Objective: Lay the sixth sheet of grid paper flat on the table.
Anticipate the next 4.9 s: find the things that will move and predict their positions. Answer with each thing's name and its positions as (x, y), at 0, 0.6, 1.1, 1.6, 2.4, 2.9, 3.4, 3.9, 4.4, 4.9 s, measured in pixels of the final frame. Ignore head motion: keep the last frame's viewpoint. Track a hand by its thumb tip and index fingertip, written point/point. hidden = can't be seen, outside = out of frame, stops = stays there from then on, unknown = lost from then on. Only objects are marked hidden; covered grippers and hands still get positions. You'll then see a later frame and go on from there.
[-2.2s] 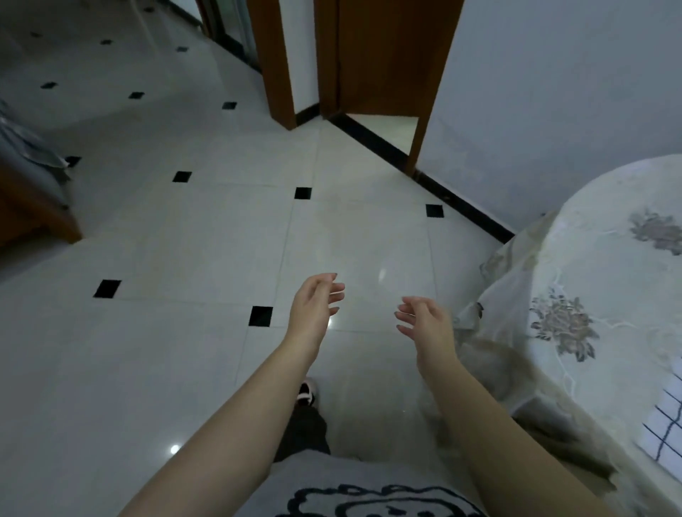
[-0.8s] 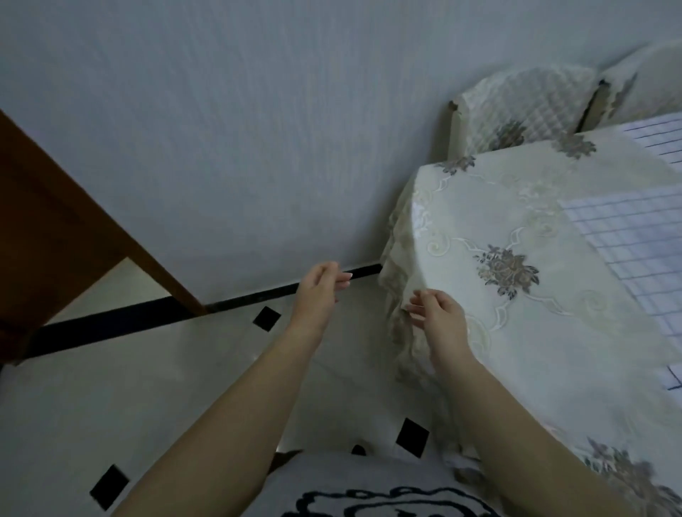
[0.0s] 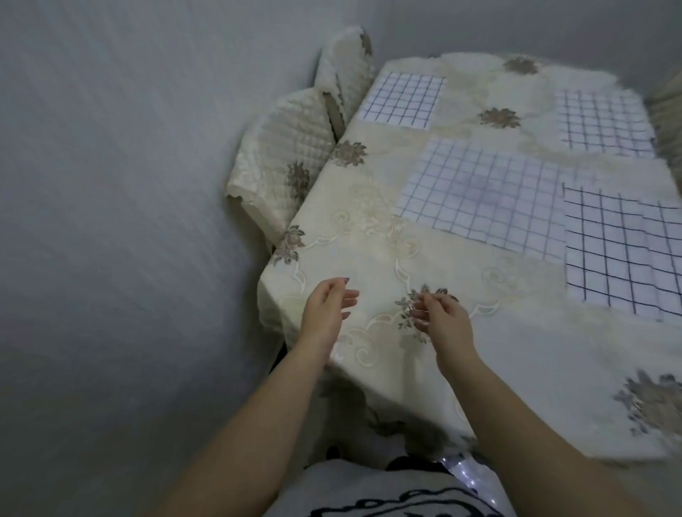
large white grid-pattern sheet: (494, 199) (494, 199) (494, 199) (488, 194) (472, 204) (459, 213) (452, 218) (420, 205) (416, 201) (415, 201)
left hand: (338, 283)/(350, 282) (421, 242)/(430, 247) (430, 219)/(430, 219) (436, 233)/(426, 212) (411, 243)/(400, 224) (398, 255)/(385, 234) (387, 262)/(374, 242) (359, 252)/(345, 236) (324, 223)/(314, 218) (306, 225)/(313, 225)
right hand: (427, 297)/(415, 300) (494, 293)/(483, 289) (524, 258)/(522, 255) (503, 252)/(525, 239) (476, 266)/(502, 252) (462, 282)/(487, 264) (449, 288)/(477, 270) (421, 276)/(444, 256) (375, 235)/(388, 223) (335, 234)/(334, 236)

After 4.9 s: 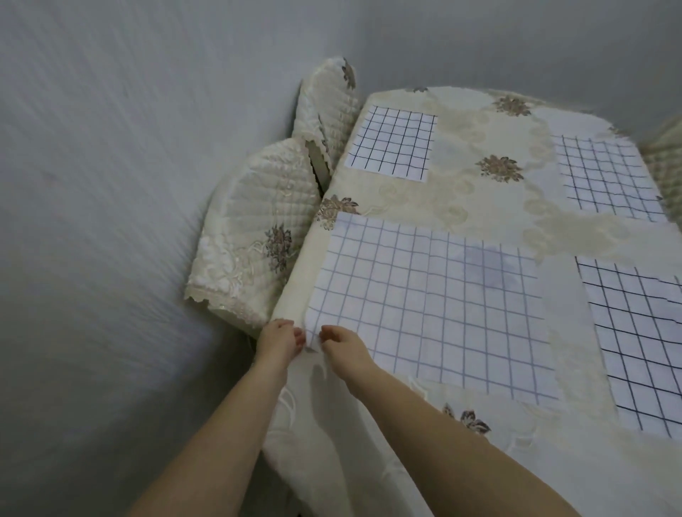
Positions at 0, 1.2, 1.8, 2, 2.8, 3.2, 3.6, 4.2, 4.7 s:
large white grid-pattern sheet: (429, 302) (489, 310) (515, 335) (522, 337) (541, 333) (535, 328) (515, 331) (518, 327) (518, 327)
left hand: (291, 327)/(300, 325) (470, 325)/(496, 279) (463, 317)/(453, 313) (435, 303)/(432, 300) (486, 244)/(489, 242) (489, 240)/(487, 238) (472, 244)/(469, 244) (498, 266)/(498, 259) (508, 344)/(505, 319)
right hand: (331, 344)/(328, 340) (478, 332)/(478, 341) (594, 349)/(591, 355) (621, 353)/(612, 352) (672, 373)/(668, 376) (662, 348)/(658, 360) (635, 337)/(631, 344) (606, 330)/(604, 323) (515, 339)/(518, 330)

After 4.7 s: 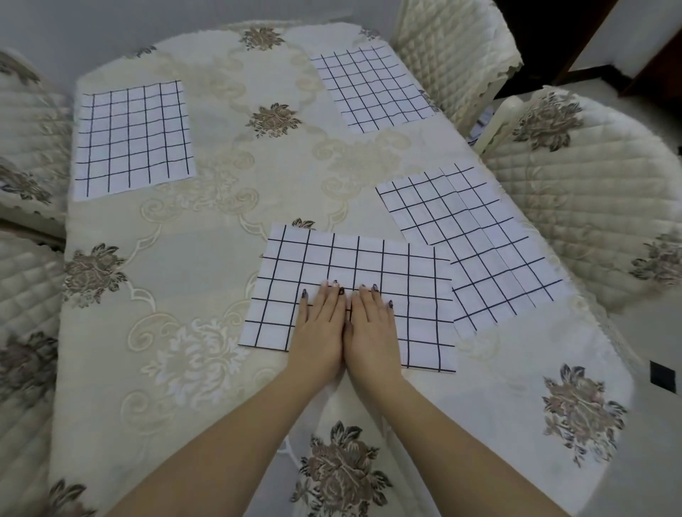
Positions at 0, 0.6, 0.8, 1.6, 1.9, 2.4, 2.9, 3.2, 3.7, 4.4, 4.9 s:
left hand: (346, 324)/(339, 293) (335, 337)/(297, 299) (325, 347)/(274, 301) (339, 340)/(306, 305) (301, 346)/(267, 315) (272, 342)/(239, 319) (358, 286)/(346, 255) (352, 289)/(342, 260) (308, 304)/(284, 280) (275, 313)/(285, 307) (285, 377)/(299, 371)
right hand: (350, 316)/(354, 297) (358, 337)/(392, 303) (374, 345)/(415, 311) (353, 343)/(389, 314) (381, 349)/(415, 324) (433, 363)/(467, 342) (364, 285)/(384, 256) (363, 288)/(378, 260) (386, 300)/(414, 271) (409, 284)/(402, 284) (391, 263)/(383, 273)

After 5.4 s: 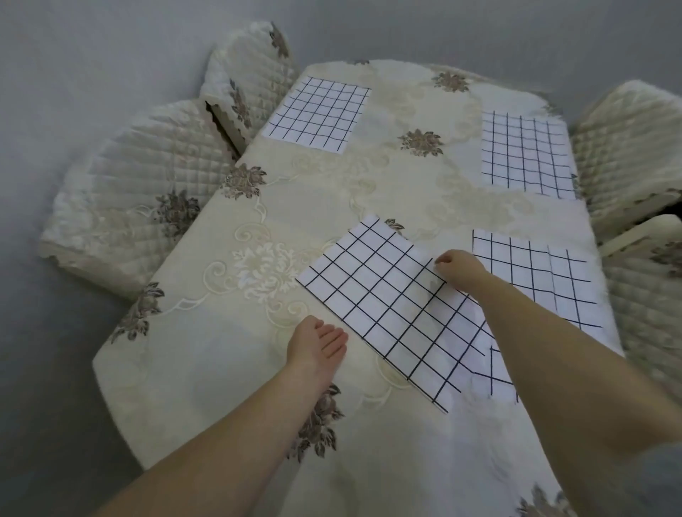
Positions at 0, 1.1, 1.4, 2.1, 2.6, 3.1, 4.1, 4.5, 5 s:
large white grid-pattern sheet: (390, 305) (390, 307) (387, 311) (352, 308) (295, 277) (277, 250) (268, 242) stops
left hand: (325, 325)/(339, 329) (361, 323)/(366, 325) (355, 321)/(356, 322) (297, 285)/(296, 283) (239, 242)/(244, 237) (226, 217)/(230, 216) (213, 205)/(218, 203) stops
right hand: (439, 264)/(436, 269) (428, 280)/(437, 271) (430, 275)/(433, 277) (402, 299)/(413, 295) (334, 283)/(335, 282) (308, 250)/(308, 248) (303, 234)/(302, 240) stops

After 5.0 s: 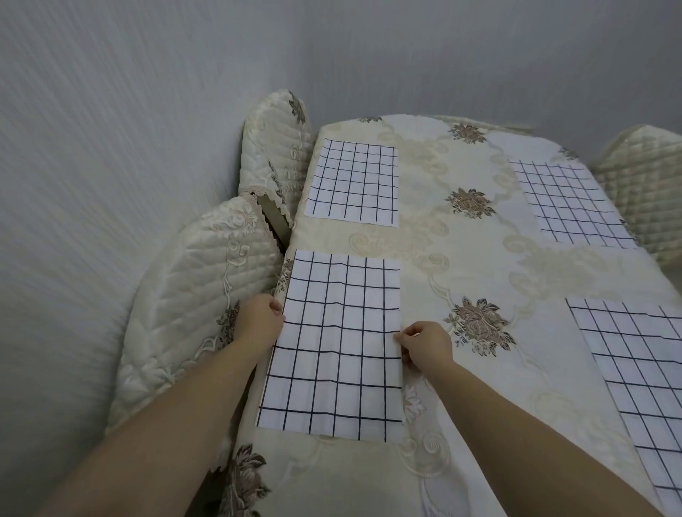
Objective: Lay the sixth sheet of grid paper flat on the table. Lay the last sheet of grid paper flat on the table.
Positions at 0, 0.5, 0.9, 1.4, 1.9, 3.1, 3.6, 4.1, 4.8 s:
left hand: (280, 316)/(280, 310) (320, 343)/(309, 313) (330, 384)/(314, 343) (321, 409)/(302, 359) (323, 381)/(306, 348) outside outside outside outside
right hand: (398, 334)/(400, 343) (365, 361)/(376, 332) (345, 401)/(364, 360) (340, 425)/(360, 372) (352, 394)/(376, 361) outside unknown

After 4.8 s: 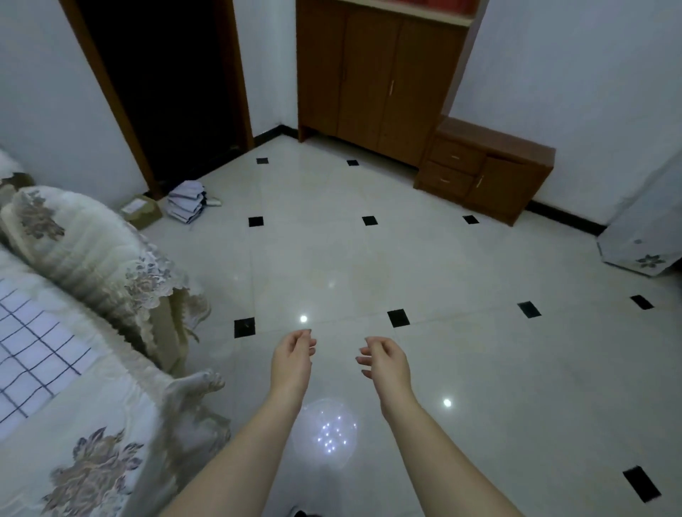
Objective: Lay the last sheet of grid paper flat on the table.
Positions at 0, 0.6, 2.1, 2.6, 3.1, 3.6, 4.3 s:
left hand: (305, 333)/(312, 332) (103, 356)/(117, 349) (32, 379)/outside outside outside outside outside
right hand: (370, 341)/(362, 343) (156, 331)/(150, 339) (37, 371)/(22, 345) (2, 343)/outside outside outside outside

